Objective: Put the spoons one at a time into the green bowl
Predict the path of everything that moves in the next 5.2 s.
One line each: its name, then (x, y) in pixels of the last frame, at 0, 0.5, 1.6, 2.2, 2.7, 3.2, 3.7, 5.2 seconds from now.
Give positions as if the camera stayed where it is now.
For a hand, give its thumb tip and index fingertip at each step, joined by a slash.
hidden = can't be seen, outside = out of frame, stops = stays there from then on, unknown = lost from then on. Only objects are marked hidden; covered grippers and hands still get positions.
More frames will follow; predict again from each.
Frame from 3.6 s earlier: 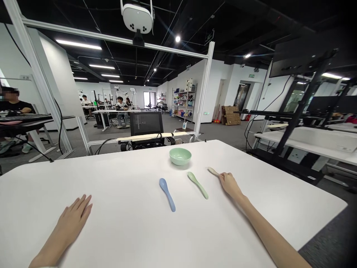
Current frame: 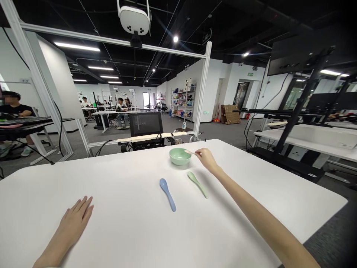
beige spoon: (192, 153) (181, 157) (183, 158) (182, 157) (182, 156) (213, 165) (218, 172) (219, 173)
green spoon: (197, 184) (197, 184) (197, 184) (197, 184) (197, 184) (197, 184) (197, 184) (161, 189)
left hand: (90, 208)/(89, 198) (89, 208)/(90, 199) (90, 208)/(89, 199) (90, 207)/(89, 199) (90, 208)/(91, 198) (89, 207)/(90, 199) (89, 207)/(89, 199) (165, 183)/(162, 198)
right hand: (197, 154)/(194, 155) (184, 156)/(183, 158) (201, 176)/(196, 174) (186, 152)/(185, 154) (185, 154)/(184, 156) (212, 163)/(213, 167) (218, 171)/(218, 175) (162, 192)/(167, 192)

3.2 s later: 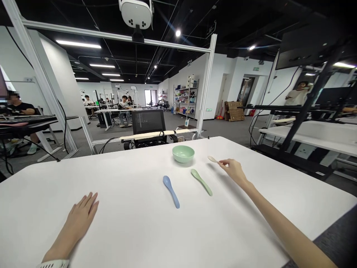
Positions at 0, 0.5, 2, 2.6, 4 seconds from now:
beige spoon: (217, 162) (221, 169) stops
green spoon: (201, 181) (201, 181) (165, 186) (167, 193) (167, 193)
blue spoon: (172, 191) (172, 191) (172, 191) (183, 180) (196, 179)
left hand: (95, 203)/(95, 195) (95, 203)/(94, 195) (169, 181)/(166, 195) (162, 186)/(163, 194) (164, 185)/(164, 194)
right hand: (216, 161)/(217, 165) (222, 169)/(222, 173) (166, 189)/(171, 189) (183, 184)/(182, 179) (197, 182)/(196, 176)

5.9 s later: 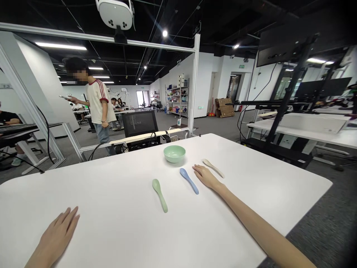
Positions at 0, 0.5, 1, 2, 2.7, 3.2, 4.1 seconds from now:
beige spoon: (213, 167) (213, 167) (212, 166) (179, 154) (180, 154) (180, 154) (174, 145)
right hand: (195, 171)/(192, 168) (195, 171)/(192, 168) (213, 165)/(214, 167) (180, 152)/(181, 152) (202, 171)/(198, 169) (201, 167)/(197, 164) (175, 146)/(177, 148)

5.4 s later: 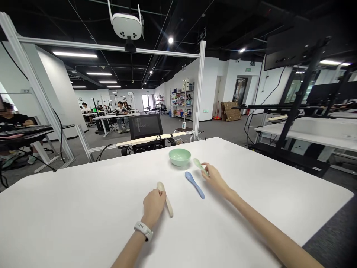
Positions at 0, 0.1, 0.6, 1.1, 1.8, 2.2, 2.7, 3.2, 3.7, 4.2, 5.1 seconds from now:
green spoon: (201, 167) (213, 166) (219, 172) stops
left hand: (162, 191)/(163, 199) (162, 192)/(163, 200) (161, 192)/(163, 201) (162, 191)/(164, 201) (161, 190)/(163, 200) (161, 191)/(163, 200) (161, 190)/(162, 200) (161, 190)/(162, 200) (161, 190)/(162, 199) (151, 187)/(154, 195) (90, 214)/(91, 206)
right hand: (202, 171)/(200, 165) (213, 170)/(210, 164) (222, 174)/(218, 173) (222, 172)/(221, 173) (218, 168)/(220, 173) (219, 169)/(220, 172) (219, 170)/(221, 172) (218, 169)/(220, 173) (220, 170)/(220, 172) (222, 168)/(221, 167) (201, 174)/(196, 172)

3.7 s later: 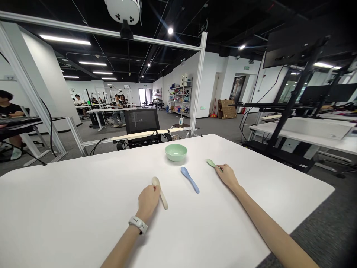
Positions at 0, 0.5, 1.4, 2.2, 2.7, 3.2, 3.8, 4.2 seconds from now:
beige spoon: (161, 194) (160, 192) (160, 192) (160, 192) (160, 192) (159, 189) (177, 150) (177, 153)
left hand: (156, 185)/(157, 194) (147, 181)/(149, 190) (83, 209)/(84, 200) stops
right hand: (215, 165)/(215, 168) (217, 164)/(216, 162) (196, 170)/(192, 168) (196, 170)/(192, 167) (195, 164)/(191, 162) (156, 194)/(158, 190) (178, 149)/(177, 152) (177, 151)/(177, 153)

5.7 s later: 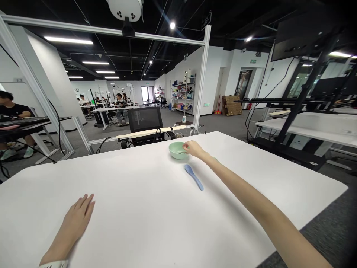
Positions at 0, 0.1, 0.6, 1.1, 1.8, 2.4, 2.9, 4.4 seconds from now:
beige spoon: (182, 152) (181, 151) (178, 146) (172, 178) (160, 187) (160, 186) (160, 185) (161, 189)
blue spoon: (194, 176) (194, 176) (194, 176) (194, 176) (194, 176) (194, 176) (194, 176) (215, 160)
right hand: (184, 147)/(183, 148) (181, 148)/(181, 149) (179, 146)/(179, 146) (175, 178)/(173, 176) (162, 189)/(159, 188) (161, 189)/(159, 187) (162, 189)/(159, 186) (215, 165)/(217, 164)

